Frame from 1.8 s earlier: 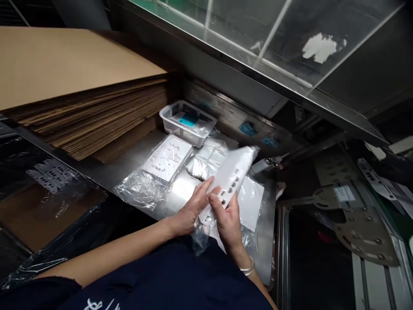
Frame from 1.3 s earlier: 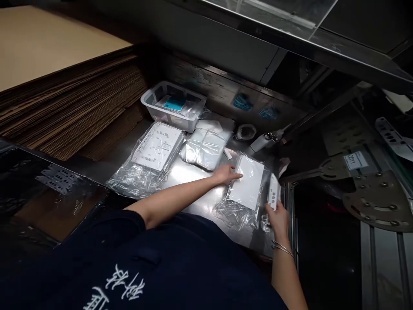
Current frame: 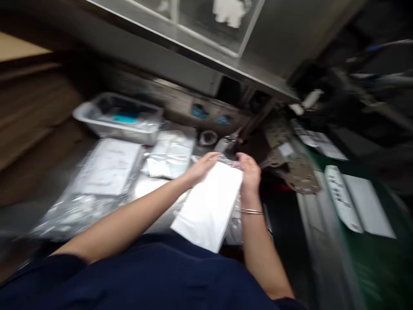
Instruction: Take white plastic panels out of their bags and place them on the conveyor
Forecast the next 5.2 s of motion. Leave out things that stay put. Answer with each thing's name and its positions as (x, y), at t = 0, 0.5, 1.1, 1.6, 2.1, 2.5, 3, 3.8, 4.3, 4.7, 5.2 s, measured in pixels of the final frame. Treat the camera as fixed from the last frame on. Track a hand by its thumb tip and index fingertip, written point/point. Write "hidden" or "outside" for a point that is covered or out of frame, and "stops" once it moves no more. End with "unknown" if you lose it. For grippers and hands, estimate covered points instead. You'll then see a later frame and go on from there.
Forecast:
white plastic panel in clear bag: (209, 205) (184, 198) (188, 202) (188, 202) (162, 220) (149, 208) (153, 168) (141, 173) stops
white plastic panel in clear bag: hidden hidden hidden hidden (193, 184) (193, 184) (214, 172) (222, 200) stops
white plastic panel in clear bag: hidden hidden hidden hidden hidden hidden (203, 184) (212, 185) (202, 203) (190, 207) (184, 198)
left hand: (219, 161)/(221, 158) (180, 151)/(180, 163) (186, 157)/(185, 168) (186, 156)/(186, 166) (152, 206)/(151, 200) (140, 200)/(153, 196) (158, 161)/(151, 149) (196, 168)/(200, 180) (183, 175)/(184, 179) (181, 167)/(183, 171) (172, 163)/(174, 166)
right hand: (242, 155)/(238, 154) (195, 192)/(206, 177) (199, 178)/(199, 179) (199, 177)/(198, 177) (185, 229)/(185, 225) (146, 231)/(139, 236) (214, 173)/(215, 173) (231, 162)/(238, 153) (195, 175)/(195, 175) (174, 216)/(177, 212) (173, 214)/(165, 211)

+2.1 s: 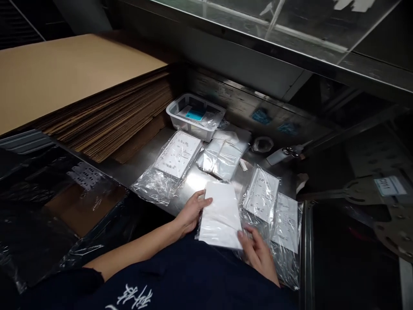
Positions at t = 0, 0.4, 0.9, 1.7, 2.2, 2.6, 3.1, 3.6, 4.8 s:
white plastic panel in clear bag: (221, 215) (212, 200) (218, 164) (209, 166) (209, 166) (209, 166) (209, 166) (209, 166) hidden
white plastic panel in clear bag: (261, 194) (261, 194) (276, 186) (287, 223) stops
white plastic panel in clear bag: hidden hidden (257, 193) (269, 199) (250, 211) (239, 211) (237, 201) (259, 221) (179, 156)
white plastic panel in clear bag: hidden hidden hidden hidden (259, 185) (259, 185) (259, 185) (259, 185) (264, 198)
left hand: (212, 198)/(209, 192) (205, 190)/(212, 189) (221, 158)/(216, 146) (261, 177)/(262, 190) (240, 178)/(241, 182) (239, 170)/(239, 174) (233, 163)/(234, 167) (249, 223)/(239, 188) (261, 190)/(256, 176)
right hand: (240, 235)/(238, 229) (222, 226)/(211, 225) (275, 186)/(274, 186) (308, 183)/(318, 173) (251, 182)/(249, 181) (234, 218)/(235, 214) (242, 219)/(237, 213) (278, 210)/(269, 205) (276, 222)/(277, 218)

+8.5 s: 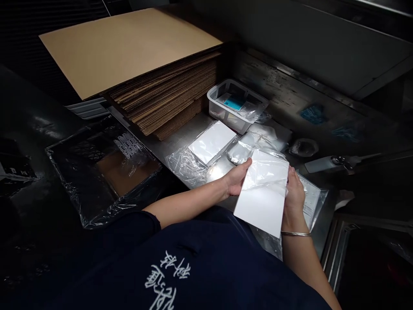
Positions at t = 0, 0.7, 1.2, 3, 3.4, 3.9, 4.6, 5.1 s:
white plastic panel in clear bag: (263, 192) (257, 187) (257, 183) (274, 183) (224, 145) (217, 138) stops
left hand: (251, 160)/(272, 171) (248, 160)/(264, 170) (243, 154)/(263, 165) (220, 160)/(213, 135) (173, 103)/(163, 83) (227, 134)/(230, 119) (338, 172)/(334, 185) (262, 153)/(275, 161)
right hand: (294, 167)/(286, 162) (252, 209)/(255, 189) (269, 224)/(263, 215) (281, 170)/(280, 167) (215, 130)/(220, 129) (315, 152)/(310, 150) unknown

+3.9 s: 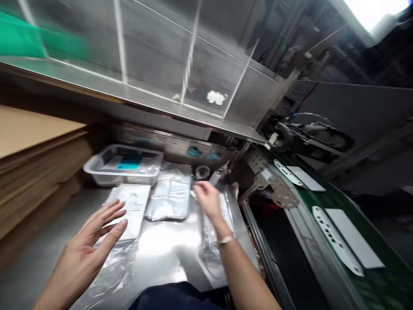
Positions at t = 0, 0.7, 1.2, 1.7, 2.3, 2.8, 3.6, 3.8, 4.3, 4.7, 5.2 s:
white plastic panel with port cutouts: (354, 237) (295, 190) (187, 239) (179, 220) (173, 224) (171, 225) (172, 224) (180, 220) (180, 224) (184, 222) (171, 226)
left hand: (126, 224)/(125, 205) (214, 195)/(219, 200) (172, 210)/(185, 207) (163, 201)/(180, 200) (159, 203)/(176, 201) (157, 204)/(174, 203) (160, 203)/(176, 199) (178, 206)/(187, 202) (215, 253)/(199, 204) (217, 250)/(195, 206) (166, 219)/(179, 224)
right hand: (199, 191)/(198, 188) (319, 201)/(321, 195) (202, 182)/(196, 183) (203, 208)/(202, 205) (199, 217)/(198, 213) (199, 220)/(198, 215) (201, 213)/(196, 212) (200, 214)/(192, 213) unknown

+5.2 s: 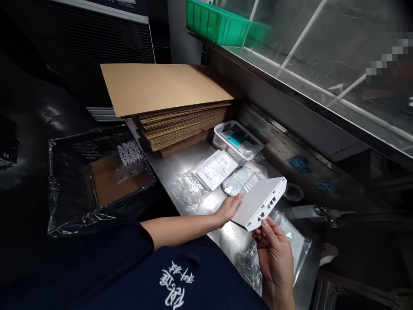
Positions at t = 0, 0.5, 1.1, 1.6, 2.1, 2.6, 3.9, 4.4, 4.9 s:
white plastic panel with port cutouts: (259, 203) (262, 204) (261, 217) (244, 189) (235, 174) (218, 215) (236, 190) (239, 197) (235, 158)
clear plastic bag: hidden hidden hidden hidden hidden (251, 183) (245, 215) (236, 216) (221, 175)
left hand: (242, 194)/(247, 208) (243, 194)/(251, 209) (248, 246)/(263, 190) (240, 166)/(248, 169) (221, 153)/(241, 164) (217, 197)/(233, 214) (237, 188)/(244, 191) (223, 181)/(248, 193) (231, 164)/(236, 165)
right hand: (264, 222)/(264, 216) (262, 223)/(262, 219) (236, 241)/(237, 239) unknown

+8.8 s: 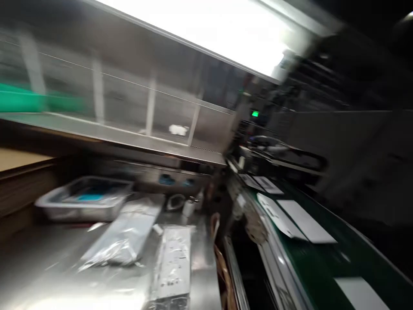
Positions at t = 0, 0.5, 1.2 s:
white plastic panel: (363, 294) outside (113, 250)

